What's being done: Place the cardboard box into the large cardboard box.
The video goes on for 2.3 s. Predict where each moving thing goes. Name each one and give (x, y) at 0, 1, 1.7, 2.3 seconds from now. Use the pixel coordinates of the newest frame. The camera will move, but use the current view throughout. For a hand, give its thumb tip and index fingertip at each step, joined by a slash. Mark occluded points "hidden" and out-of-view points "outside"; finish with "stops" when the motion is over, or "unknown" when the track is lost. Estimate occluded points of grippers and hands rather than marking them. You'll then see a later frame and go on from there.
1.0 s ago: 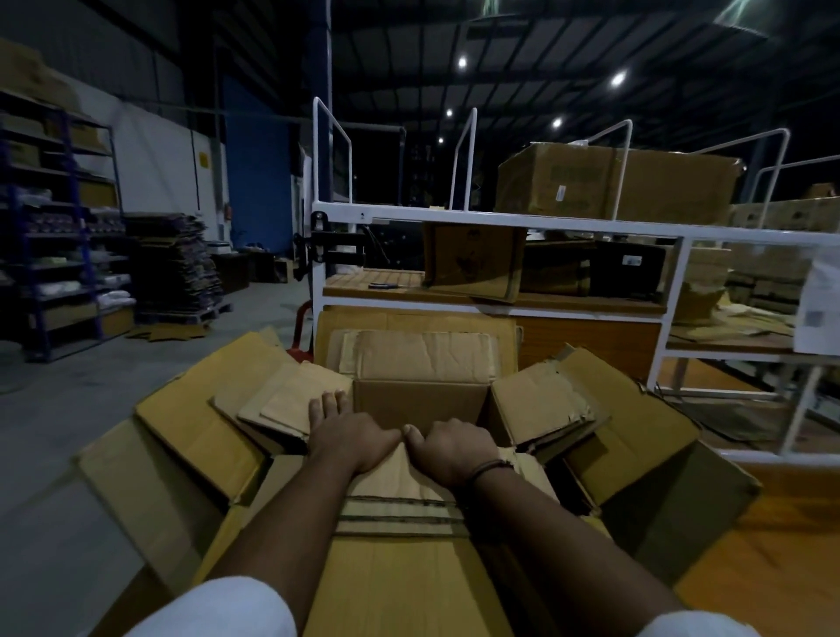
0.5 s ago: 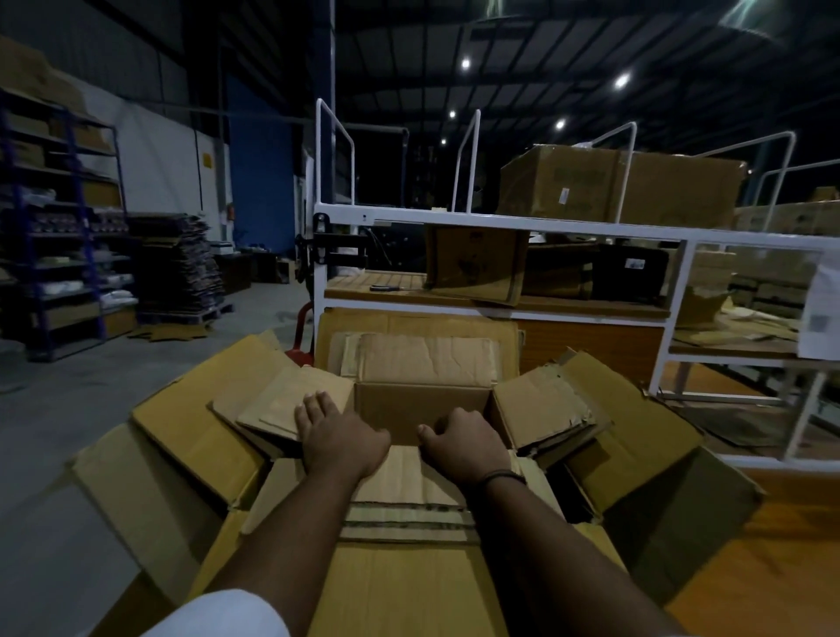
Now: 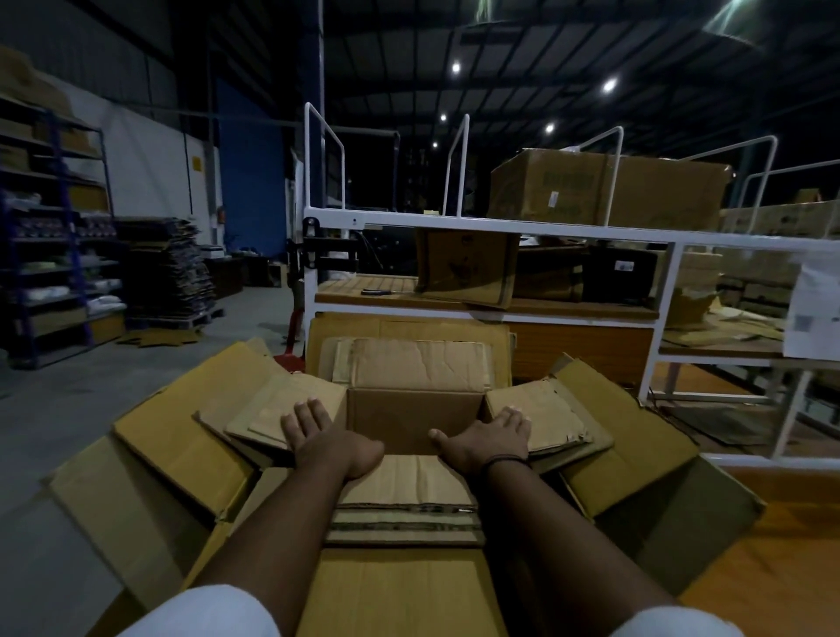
open brown cardboard box: (413, 431) (408, 431) (400, 428) (398, 461)
left hand: (376, 440)/(332, 416) (366, 430)/(339, 422) (388, 437)/(363, 434) (363, 595)/(315, 490)
right hand: (434, 430)/(486, 428) (374, 449)/(411, 480) (400, 446)/(432, 436) (387, 579)/(442, 509)

